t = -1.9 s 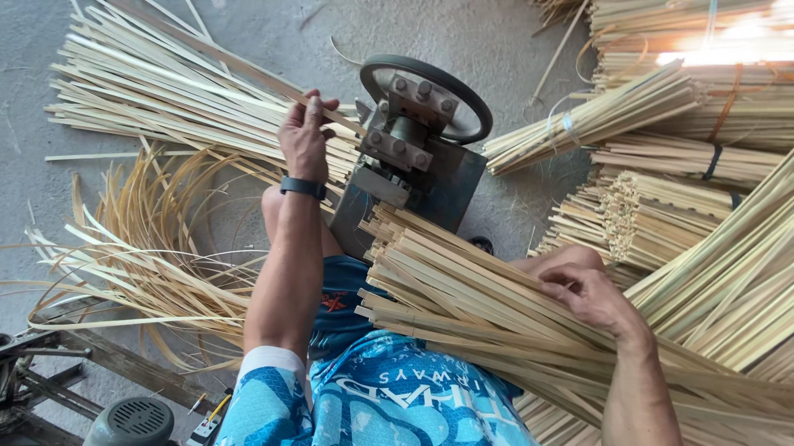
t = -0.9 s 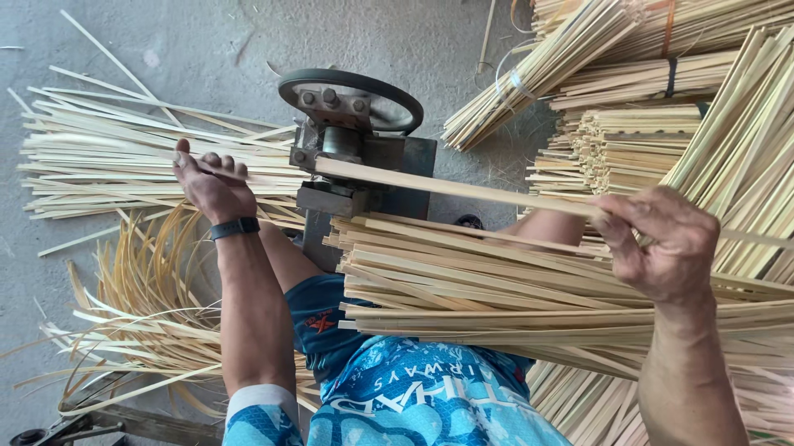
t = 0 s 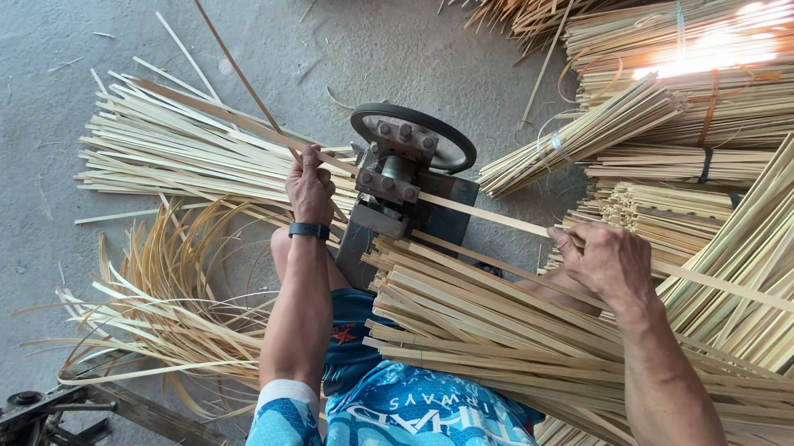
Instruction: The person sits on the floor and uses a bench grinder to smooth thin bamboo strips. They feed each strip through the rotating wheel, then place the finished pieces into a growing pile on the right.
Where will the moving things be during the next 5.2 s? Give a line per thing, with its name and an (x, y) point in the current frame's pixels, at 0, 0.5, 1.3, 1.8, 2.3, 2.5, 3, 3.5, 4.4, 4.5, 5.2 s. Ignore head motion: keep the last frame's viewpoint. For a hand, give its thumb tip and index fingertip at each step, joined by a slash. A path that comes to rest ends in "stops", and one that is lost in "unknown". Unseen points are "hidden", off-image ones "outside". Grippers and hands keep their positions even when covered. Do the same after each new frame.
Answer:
bunch of thin bamboo strips: (248, 87) (267, 101) (239, 119) (245, 114) (267, 109) (268, 105) (271, 99) (250, 102) (253, 121) (259, 118) (270, 107)
bamboo strip: (484, 214) (212, 110) hidden hidden hidden hidden hidden hidden hidden hidden hidden
bamboo strip: hidden hidden (587, 265) (586, 243) (561, 237) (508, 226) (262, 133) (161, 101) hidden hidden hidden
bamboo strip: hidden hidden hidden hidden hidden hidden hidden (600, 335) (598, 248) (577, 240) (227, 124)
left hand: (307, 150)/(318, 151) (304, 146)/(317, 145) (267, 148)/(291, 143) (298, 155)/(308, 161) (322, 158)/(317, 158) (316, 152)/(322, 159) (307, 145)/(319, 149) (287, 143)/(297, 144) (301, 155)/(307, 153) (312, 154)/(314, 153) (310, 150)/(324, 149)
right hand: (552, 241)/(568, 243) (538, 266)/(547, 266) (602, 274)/(603, 266) (586, 251)/(587, 244) (554, 242)/(558, 240) (559, 244)/(576, 256) (544, 264)/(554, 253) (576, 347)/(574, 330) (602, 255)/(604, 253) (600, 252)/(607, 249) (556, 336)/(552, 317)

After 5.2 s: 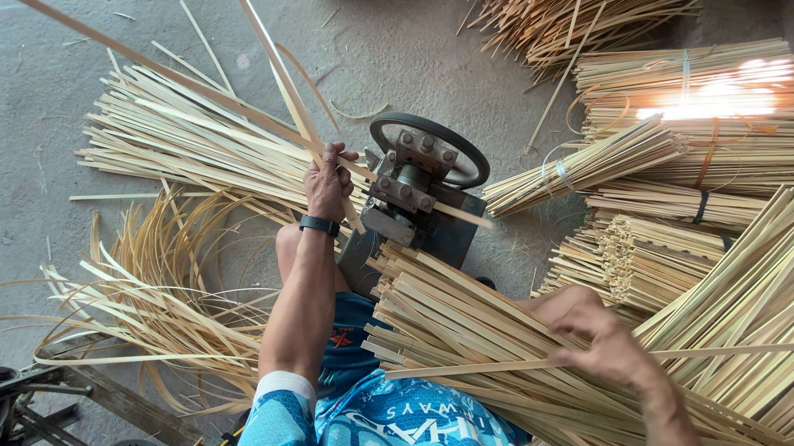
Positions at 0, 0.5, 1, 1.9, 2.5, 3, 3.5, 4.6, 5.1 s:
bunch of thin bamboo strips: (293, 99) (248, 101) (261, 111) (304, 102) (294, 105) (261, 109) (283, 110) (293, 107) (262, 106)
bamboo strip: (583, 361) (609, 314) (619, 289) (445, 212) (194, 85) hidden hidden hidden hidden
bamboo strip: hidden hidden hidden hidden hidden (618, 300) (593, 274) (218, 90) hidden
bamboo strip: hidden hidden hidden hidden hidden hidden hidden (581, 319) (619, 275)
left hand: (327, 146)/(341, 146) (284, 133)/(301, 133) (306, 151)/(319, 156) (339, 151)/(353, 153) (327, 147)/(340, 147) (294, 142)/(311, 143) (312, 146)/(329, 148) (325, 146)/(338, 149) (298, 143)/(316, 146)
right hand: (552, 355)/(549, 336) (599, 316)/(596, 313) (604, 291)/(604, 278) (565, 267)/(579, 271) (558, 346)/(561, 338) (623, 314)/(618, 307) (586, 277)/(582, 276) (568, 321)/(563, 325) (621, 281)/(622, 279)

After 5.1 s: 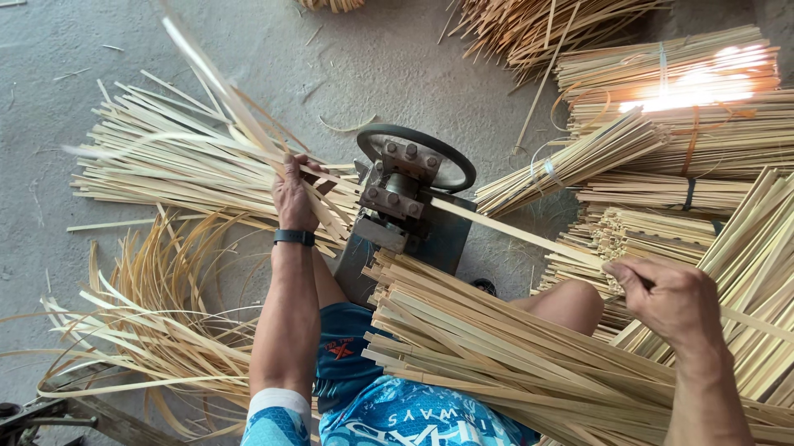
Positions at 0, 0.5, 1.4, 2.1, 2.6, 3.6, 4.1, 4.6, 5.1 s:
bunch of thin bamboo strips: (248, 124) (247, 124) (278, 120) (245, 127) (280, 128) (251, 119) (199, 156) (214, 152) (240, 140)
bamboo strip: (608, 266) (549, 248) (166, 98) hidden hidden hidden hidden hidden hidden
bamboo strip: hidden hidden hidden (595, 266) (536, 247) (176, 58) hidden hidden hidden
bamboo strip: hidden hidden hidden hidden hidden hidden (580, 320) (601, 252) (576, 260)
left hand: (286, 158)/(304, 160) (294, 158)/(303, 162) (312, 156)/(325, 160) (282, 154)/(295, 159) (316, 159)/(327, 162) (286, 153)/(303, 155) (233, 176)/(253, 172) (243, 177)/(265, 167) (284, 167)/(292, 171)
right hand: (610, 271)/(612, 270) (549, 249)/(563, 267) (542, 323)/(539, 321) (598, 263)/(596, 267) (552, 258)/(580, 273) (541, 316)/(537, 309) (554, 313)/(546, 316) (596, 254)/(595, 254) (513, 245)/(517, 247)

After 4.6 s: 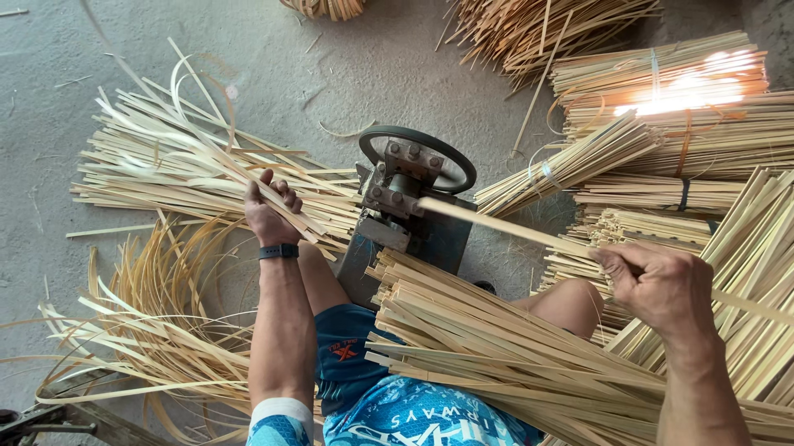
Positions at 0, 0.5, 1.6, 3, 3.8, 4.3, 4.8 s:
bunch of thin bamboo strips: (217, 155) (243, 143) (271, 130) (278, 126) (279, 123) (240, 136) (252, 132)
bamboo strip: (602, 256) (577, 264) (169, 104) hidden hidden hidden hidden
bamboo strip: hidden hidden (568, 362) (506, 243) (173, 118) hidden hidden
left hand: (246, 179)/(268, 170) (287, 170)/(295, 174) (311, 163)/(318, 164) (327, 166)/(333, 172) (320, 160)/(324, 167) (281, 161)/(293, 163) (292, 164)/(301, 167)
right hand: (597, 258)/(596, 259) (514, 249)/(518, 251) (531, 367)/(535, 355) (553, 267)/(573, 273) (535, 344)/(536, 337) (567, 335)/(560, 332) (567, 336)/(567, 334)

